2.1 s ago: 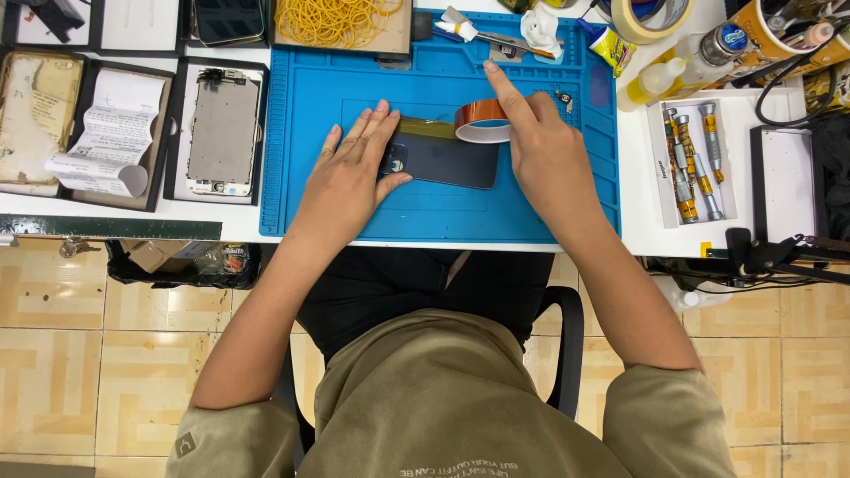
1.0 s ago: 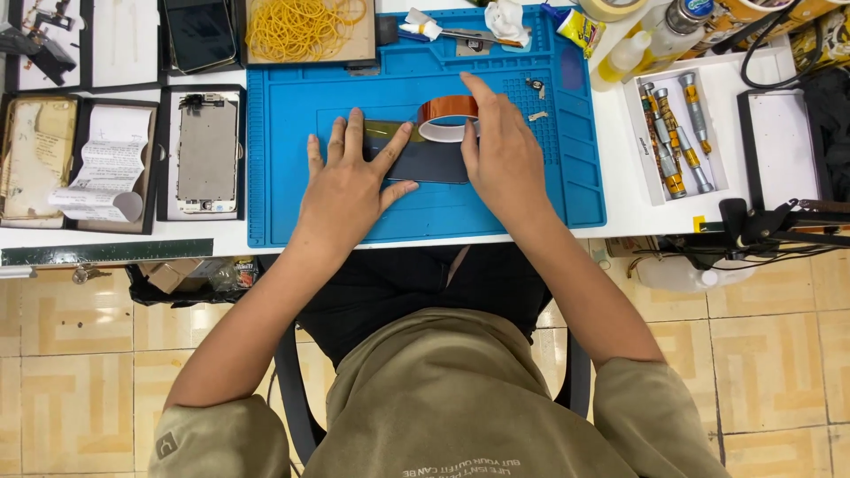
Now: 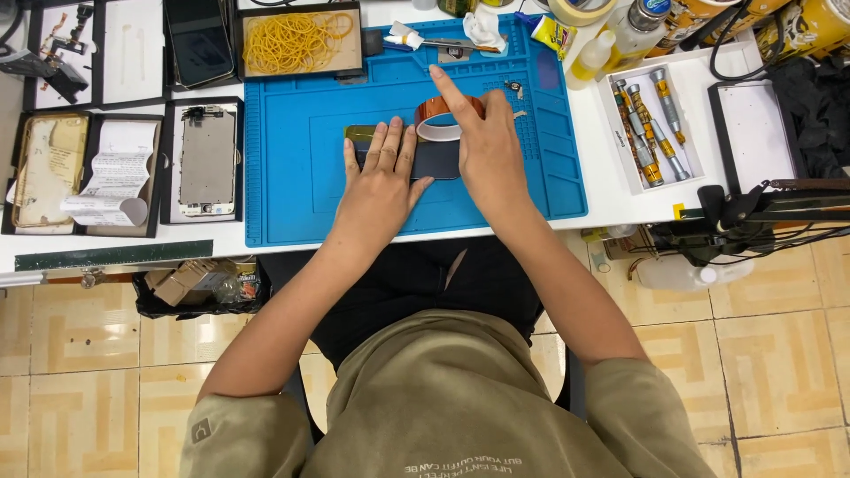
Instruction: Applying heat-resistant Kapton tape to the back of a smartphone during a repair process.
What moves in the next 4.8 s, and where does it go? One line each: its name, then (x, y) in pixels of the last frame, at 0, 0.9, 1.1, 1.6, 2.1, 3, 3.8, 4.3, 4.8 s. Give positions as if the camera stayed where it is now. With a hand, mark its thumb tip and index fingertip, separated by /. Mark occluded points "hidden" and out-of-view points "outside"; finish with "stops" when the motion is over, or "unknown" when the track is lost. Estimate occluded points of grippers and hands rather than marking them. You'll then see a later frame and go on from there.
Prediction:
amber Kapton tape roll: (446, 118) (469, 117) (463, 119) (430, 129) (440, 123) stops
dark blue smartphone: (402, 151) (404, 149) (405, 155) (390, 185) (389, 181) (398, 180) (398, 182) (401, 181) hidden
left hand: (431, 179)/(412, 128) (443, 181)/(439, 128) (440, 185)/(441, 133) (423, 202)/(419, 156) (424, 197)/(422, 146) (435, 198)/(437, 151) stops
right hand: (464, 119)/(440, 72) (501, 116)/(497, 60) (494, 115)/(485, 65) (477, 113)/(458, 73) (470, 116)/(460, 71) (672, 140)/(674, 115) (724, 143)/(723, 122) (655, 152)/(666, 153) (657, 157)/(662, 156)

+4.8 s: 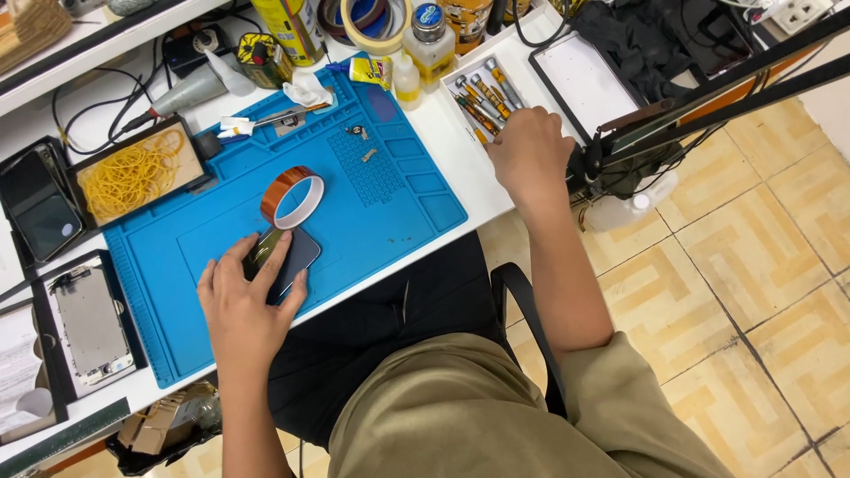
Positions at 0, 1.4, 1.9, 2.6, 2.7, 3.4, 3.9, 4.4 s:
amber Kapton tape roll: (292, 198) (292, 198) (292, 198) (292, 198) (292, 198) (292, 198) (292, 198) (277, 208)
orange-handled craft knife: (479, 133) (356, 276) (305, 289) (278, 281) (279, 278) (294, 281) (304, 292) (230, 224)
right hand: (498, 145)/(502, 143) (331, 263)/(336, 271) (290, 281)/(276, 276) (260, 271)/(246, 265) (260, 268)/(246, 264) (277, 271)/(263, 265) (287, 281)/(279, 276) (232, 221)/(202, 204)

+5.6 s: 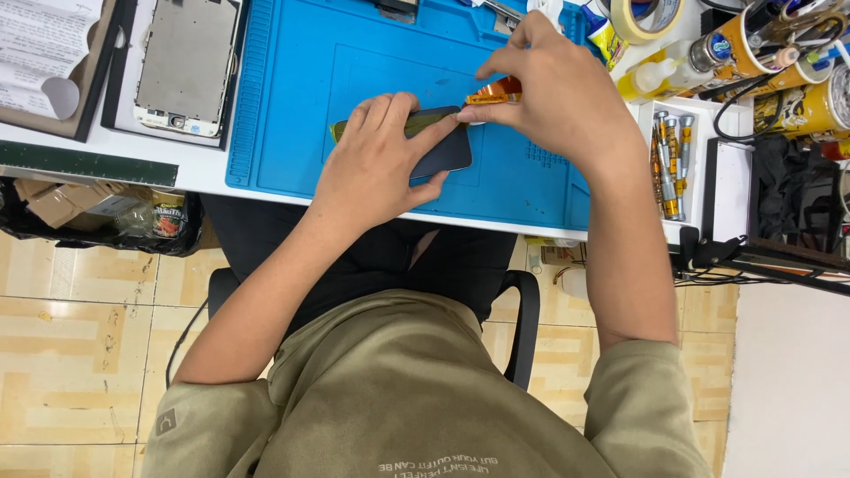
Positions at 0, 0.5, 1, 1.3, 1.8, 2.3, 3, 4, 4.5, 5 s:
amber Kapton tape roll: (497, 93) (496, 98) (496, 98) (496, 98) (496, 98) (496, 98) (496, 98) (500, 100) (497, 109) (555, 45)
orange-handled craft knife: (491, 98) (533, 200) (482, 187) (479, 183) (480, 184) (480, 189) (487, 200) (524, 74) (523, 99) (593, 74)
left hand: (444, 167)/(449, 116) (443, 167)/(441, 116) (439, 174)/(436, 119) (439, 175)/(439, 122) (443, 169)/(445, 116) (446, 167)/(448, 114) (446, 167)/(448, 115) (455, 170)/(463, 113) (456, 170)/(466, 112) (459, 170)/(476, 113)
right hand: (465, 112)/(488, 74) (552, 183)/(521, 177) (473, 166)/(469, 144) (468, 161)/(466, 141) (468, 165)/(466, 145) (469, 169)/(466, 151) (476, 184)/(473, 165) (515, 71)/(507, 38) (501, 99)/(512, 106) (572, 51)/(575, 67)

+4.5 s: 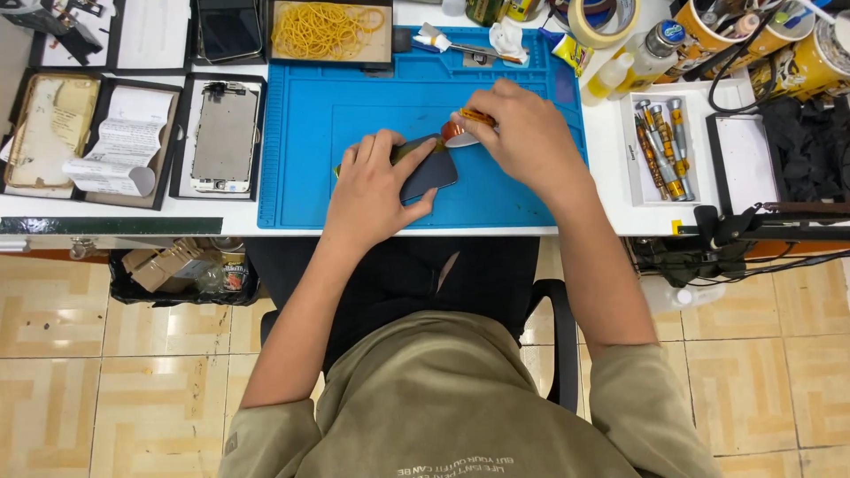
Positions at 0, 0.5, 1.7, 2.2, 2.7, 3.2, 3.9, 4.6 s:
amber Kapton tape roll: (464, 131) (489, 70) (487, 74) (466, 99) (456, 106) (454, 112) (457, 116) (461, 129)
orange-handled craft knife: (479, 118) (523, 86) (528, 113) (530, 133) (513, 139) (520, 133) (525, 129) (492, 139)
left hand: (434, 187)/(431, 138) (437, 187)/(441, 137) (412, 203)/(365, 156) (421, 151)/(399, 93) (422, 107)/(411, 74) (418, 110)/(415, 85) (408, 122)/(391, 113) (403, 145)/(365, 160)
right hand: (459, 122)/(473, 126) (498, 72)/(507, 83) (505, 76)/(504, 100) (499, 99)/(492, 123) (477, 112)/(476, 130) (481, 111)/(477, 127) (474, 137)/(475, 90) (489, 119)/(470, 81)

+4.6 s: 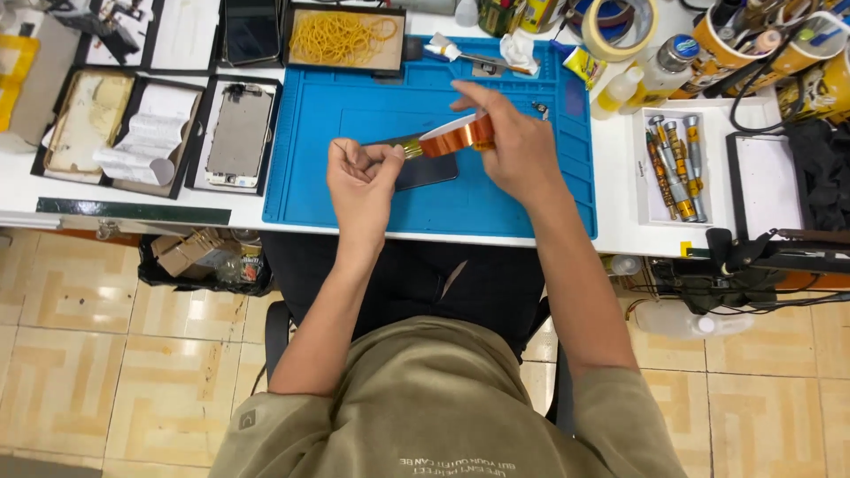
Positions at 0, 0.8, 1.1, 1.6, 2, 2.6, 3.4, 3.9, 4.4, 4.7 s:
amber Kapton tape roll: (456, 134) (453, 137) (454, 136) (455, 137) (452, 137) (454, 134) (475, 134) (472, 134) (470, 134) (464, 134)
orange-handled craft knife: (485, 146) (470, 146) (468, 146) (466, 146) (465, 147) (471, 146) (489, 138) stops
left hand: (396, 148)/(358, 160) (375, 161)/(356, 172) (374, 163)/(365, 170) (373, 164)/(358, 160) (402, 194)/(375, 161) (419, 198)/(375, 158) (414, 198)/(378, 157) (425, 204)/(405, 152) (464, 206)/(419, 160) (468, 205)/(428, 155)
right hand: (484, 126)/(462, 87) (468, 125)/(437, 104) (468, 124)/(436, 103) (480, 119)/(435, 103) (472, 128)/(428, 109) (478, 121)/(437, 106) (506, 126)/(465, 88) (505, 138)/(467, 86) (491, 136)/(473, 87) (493, 133)/(461, 95)

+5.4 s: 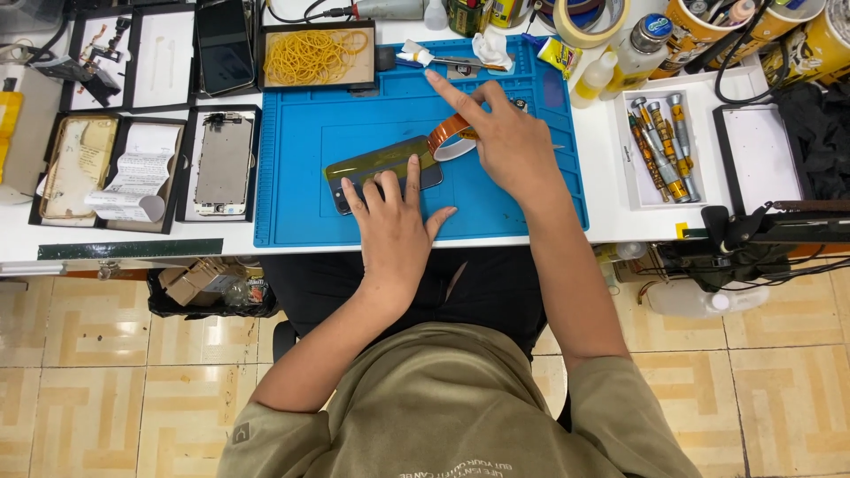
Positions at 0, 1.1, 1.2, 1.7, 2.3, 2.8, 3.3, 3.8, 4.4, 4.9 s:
orange-handled craft knife: (471, 134) (509, 151) (536, 157) (553, 140) (487, 222) (445, 217) (434, 212) (435, 215) (443, 229) (556, 123)
left hand: (454, 207)/(411, 155) (465, 201)/(424, 165) (466, 201)/(423, 165) (467, 205)/(419, 169) (444, 205)/(407, 168) (416, 199)/(394, 165) (410, 200)/(402, 163) (409, 198)/(401, 164) (409, 199)/(402, 165) (426, 194)/(412, 161)
right hand: (484, 123)/(442, 74) (471, 129)/(468, 85) (525, 120)/(490, 80) (652, 149)/(553, 105) (506, 205)/(482, 201) (429, 202)/(424, 187) (422, 192)/(412, 177) (424, 197)/(414, 183) (428, 208)/(419, 197) (528, 111)/(498, 115)

